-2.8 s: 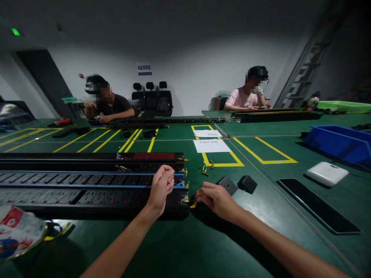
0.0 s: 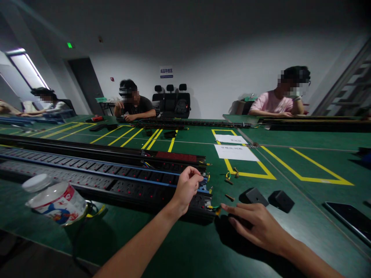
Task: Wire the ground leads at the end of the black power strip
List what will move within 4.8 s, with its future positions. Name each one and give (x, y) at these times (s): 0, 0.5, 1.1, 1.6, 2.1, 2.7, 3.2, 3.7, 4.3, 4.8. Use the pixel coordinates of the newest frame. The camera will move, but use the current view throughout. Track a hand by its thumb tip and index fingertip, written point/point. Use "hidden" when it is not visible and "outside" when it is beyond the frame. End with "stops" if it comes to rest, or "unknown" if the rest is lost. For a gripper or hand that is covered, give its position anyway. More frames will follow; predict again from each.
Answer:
left hand: (204, 178)/(197, 176) (204, 178)/(197, 176) (204, 178)/(201, 181) (195, 182)/(190, 187) stops
right hand: (231, 220)/(218, 207) (231, 219)/(218, 207) (232, 215)/(222, 206) (230, 215)/(222, 207) (226, 214)/(221, 212) (231, 218)/(218, 204) unknown

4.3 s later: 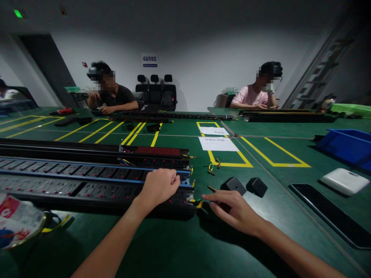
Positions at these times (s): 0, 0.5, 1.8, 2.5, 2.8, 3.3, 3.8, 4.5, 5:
right hand: (212, 205)/(202, 201) (214, 207)/(203, 201) (210, 204)/(199, 201) (211, 204)/(200, 198) (212, 205)/(201, 200) (211, 204)/(202, 200) (211, 203)/(203, 201) (210, 200)/(201, 193) (209, 200)/(201, 193)

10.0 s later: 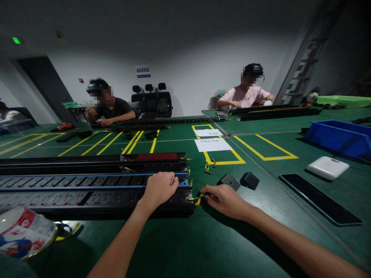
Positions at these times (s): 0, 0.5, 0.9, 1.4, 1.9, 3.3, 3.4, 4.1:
right hand: (208, 197)/(200, 195) (207, 197)/(201, 195) (208, 197)/(201, 194) (208, 197)/(201, 195) (208, 197)/(201, 195) (224, 185)/(222, 173) (224, 185)/(222, 177) (211, 187)/(210, 183)

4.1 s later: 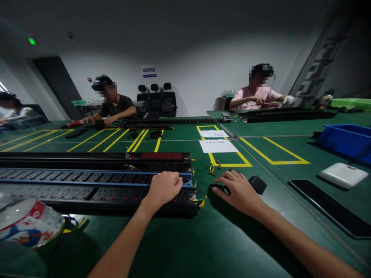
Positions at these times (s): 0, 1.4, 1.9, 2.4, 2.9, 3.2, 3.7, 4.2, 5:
small brass pin: (213, 185) (212, 175) (214, 180) (213, 181) (212, 175) (212, 175) (212, 174) (212, 174) (206, 187)
right hand: (215, 188)/(214, 184) (221, 175)/(216, 181) (218, 178)/(214, 183) (217, 179)/(214, 185) (216, 182)/(215, 185) (216, 183)/(215, 185) (217, 182)/(214, 181) (216, 182)/(214, 181) (206, 186)/(205, 185)

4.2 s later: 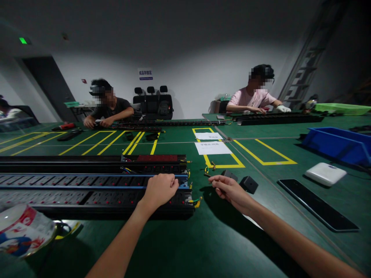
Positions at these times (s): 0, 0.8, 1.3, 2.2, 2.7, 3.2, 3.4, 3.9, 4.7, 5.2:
small brass pin: (207, 175) (201, 189) (192, 194) (198, 200) (204, 198) stops
left hand: (175, 180)/(171, 188) (175, 180)/(171, 188) (176, 180)/(171, 187) (176, 179)/(170, 188) (176, 179)/(171, 188) (175, 178)/(169, 186) (189, 182)/(183, 185) outside outside outside
right hand: (211, 183)/(209, 182) (201, 187)/(201, 186) (195, 192)/(195, 193) (196, 188)/(199, 201) (200, 180)/(197, 192) (205, 168)/(200, 181) (205, 167)/(200, 181) (208, 163)/(200, 177) (205, 163)/(200, 177) (205, 165)/(200, 178)

